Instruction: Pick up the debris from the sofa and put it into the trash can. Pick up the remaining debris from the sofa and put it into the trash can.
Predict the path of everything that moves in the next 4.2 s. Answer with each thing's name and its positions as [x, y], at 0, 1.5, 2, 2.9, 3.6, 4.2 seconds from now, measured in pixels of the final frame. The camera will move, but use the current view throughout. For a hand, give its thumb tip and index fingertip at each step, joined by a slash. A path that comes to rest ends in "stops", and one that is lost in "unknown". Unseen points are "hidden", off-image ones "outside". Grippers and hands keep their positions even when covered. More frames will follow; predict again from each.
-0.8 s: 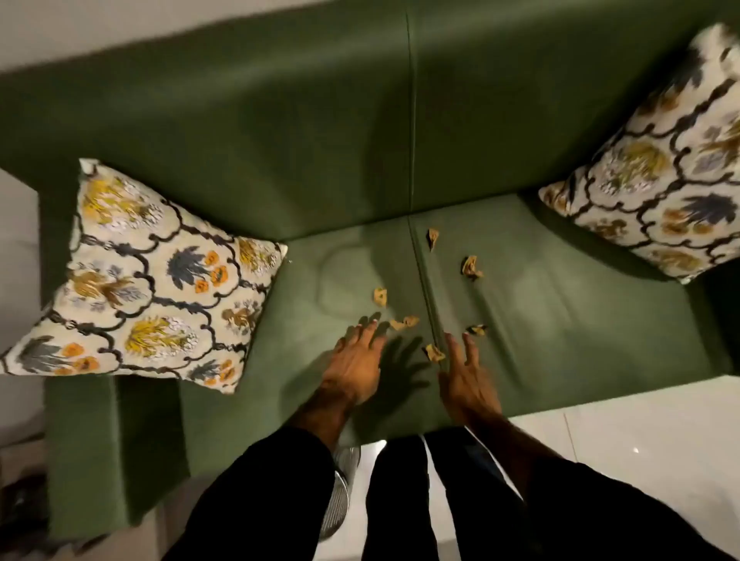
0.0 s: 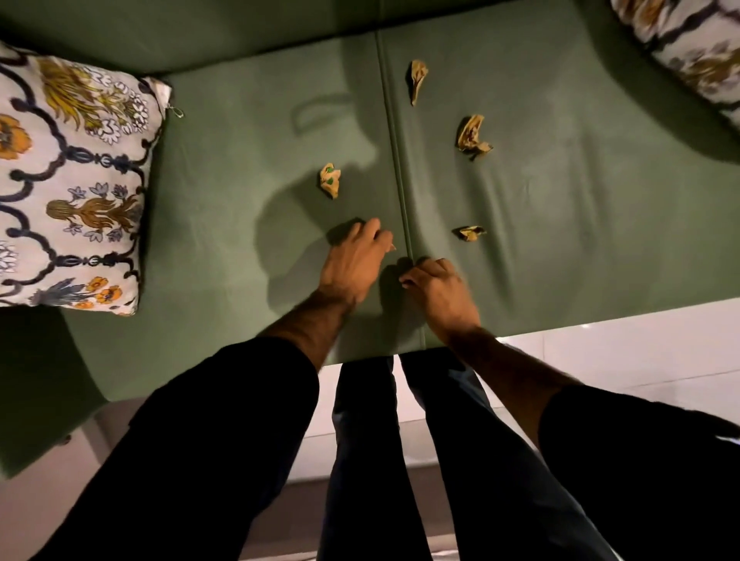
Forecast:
large crumpled tan scrap: [472, 135] [472, 135] [472, 135] [443, 140] hidden hidden
narrow pointed tan scrap: [417, 79] [417, 79] [417, 79] [417, 79] [330, 258] hidden
left hand: [371, 249]/[380, 241] [267, 443]/[249, 421] [279, 389]/[273, 364] [339, 183]/[345, 168] [326, 344]/[327, 333] [238, 444]/[226, 432]
right hand: [409, 287]/[403, 280] [269, 429]/[254, 418] [336, 376]/[318, 357] [437, 143]/[430, 109] [344, 282]/[334, 276] [251, 446]/[244, 422]

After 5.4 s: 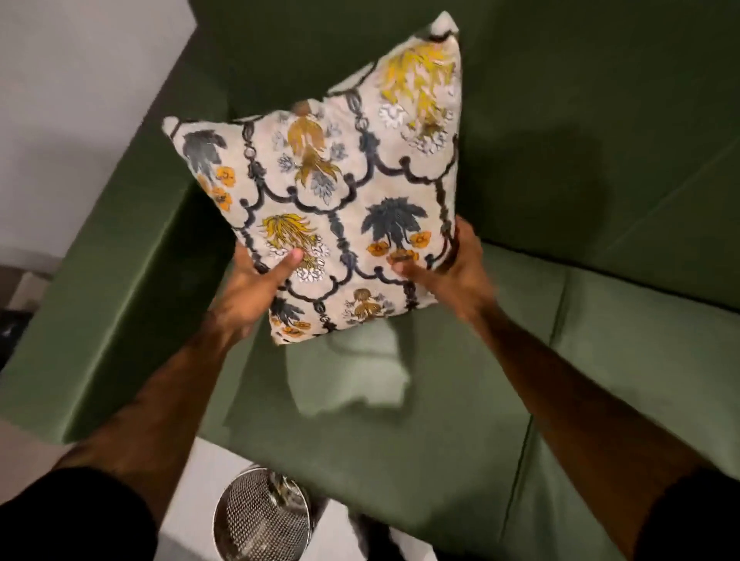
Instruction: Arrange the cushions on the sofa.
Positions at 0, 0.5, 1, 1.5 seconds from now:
floral patterned cushion: [333, 199] [374, 204] stops
left hand: [304, 254]/[267, 221] [348, 277]/[322, 270] outside outside
right hand: [392, 266]/[434, 217] [603, 337]/[645, 309] outside outside

